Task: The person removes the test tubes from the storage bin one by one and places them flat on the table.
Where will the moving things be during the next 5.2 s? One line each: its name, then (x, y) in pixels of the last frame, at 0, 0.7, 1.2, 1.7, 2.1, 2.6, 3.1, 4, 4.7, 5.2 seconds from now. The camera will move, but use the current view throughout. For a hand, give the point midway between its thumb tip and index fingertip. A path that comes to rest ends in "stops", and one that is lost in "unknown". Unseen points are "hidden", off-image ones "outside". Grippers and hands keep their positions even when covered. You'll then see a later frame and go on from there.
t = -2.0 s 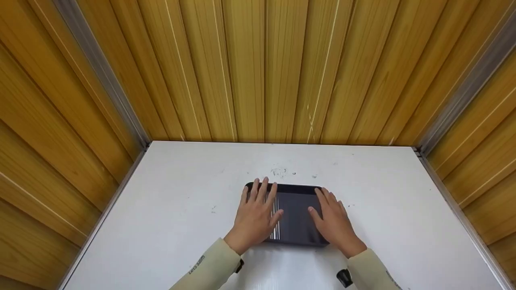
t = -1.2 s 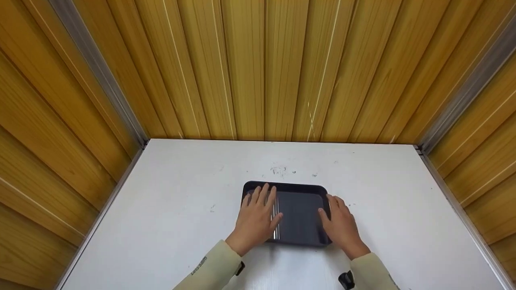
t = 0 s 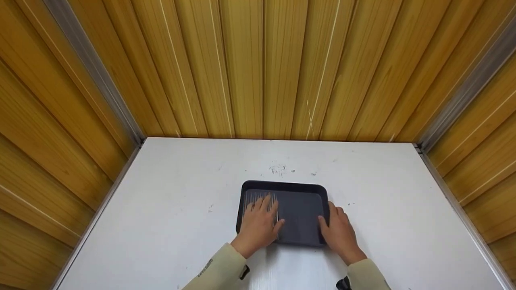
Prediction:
left hand: (284, 213) (284, 216) (283, 217) (283, 219) (282, 219) (281, 220) (280, 226) (280, 225) (276, 223) (274, 222)

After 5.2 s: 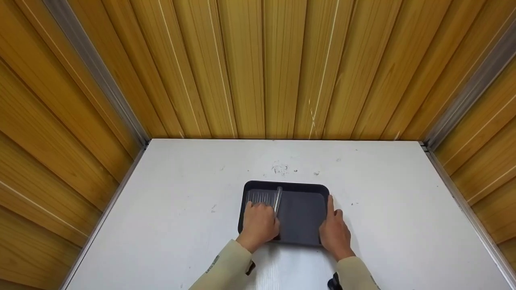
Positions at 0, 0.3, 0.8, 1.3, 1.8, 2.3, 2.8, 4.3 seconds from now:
clear glass test tube: (276, 211) (274, 210) (271, 209) (265, 209) (262, 207) (257, 207) (253, 207) (241, 210)
left hand: (275, 222) (274, 221) (270, 220) (265, 220) (262, 219) (258, 219) (255, 218) (242, 218)

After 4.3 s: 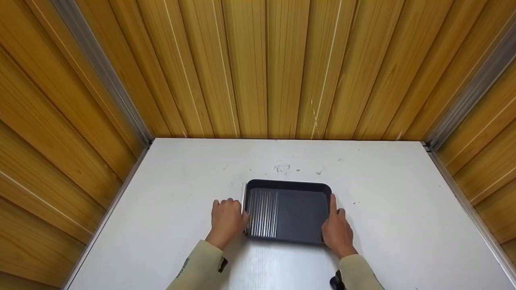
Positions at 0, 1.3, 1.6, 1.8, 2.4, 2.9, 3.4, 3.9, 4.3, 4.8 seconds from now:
clear glass test tube: (244, 208) (237, 210) (238, 210) (237, 210) (235, 212) stops

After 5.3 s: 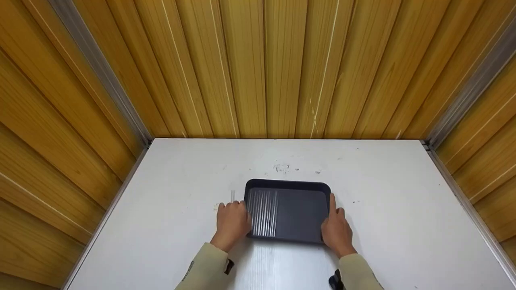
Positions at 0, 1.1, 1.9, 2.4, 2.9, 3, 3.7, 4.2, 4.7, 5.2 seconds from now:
left hand: (249, 216) (265, 220) (272, 223) (275, 225) (276, 226) (276, 226) (279, 226) (278, 227) (277, 226) (273, 225)

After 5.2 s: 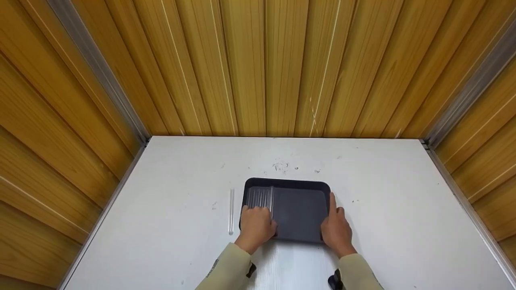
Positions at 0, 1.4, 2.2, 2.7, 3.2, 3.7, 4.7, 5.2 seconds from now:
clear glass test tube: (271, 210) (259, 207) (254, 205) (248, 205) (243, 206) (237, 207) (230, 210) (228, 212)
left hand: (273, 225) (262, 223) (257, 221) (251, 221) (246, 221) (241, 222) (234, 222) (231, 222)

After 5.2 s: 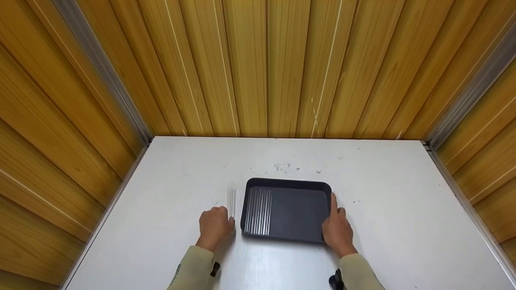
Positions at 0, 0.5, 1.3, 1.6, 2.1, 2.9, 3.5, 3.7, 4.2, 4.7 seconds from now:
left hand: (233, 222) (232, 222) (233, 222) (234, 222) (240, 220) (253, 221) (261, 222) (263, 223) (267, 225) (271, 225)

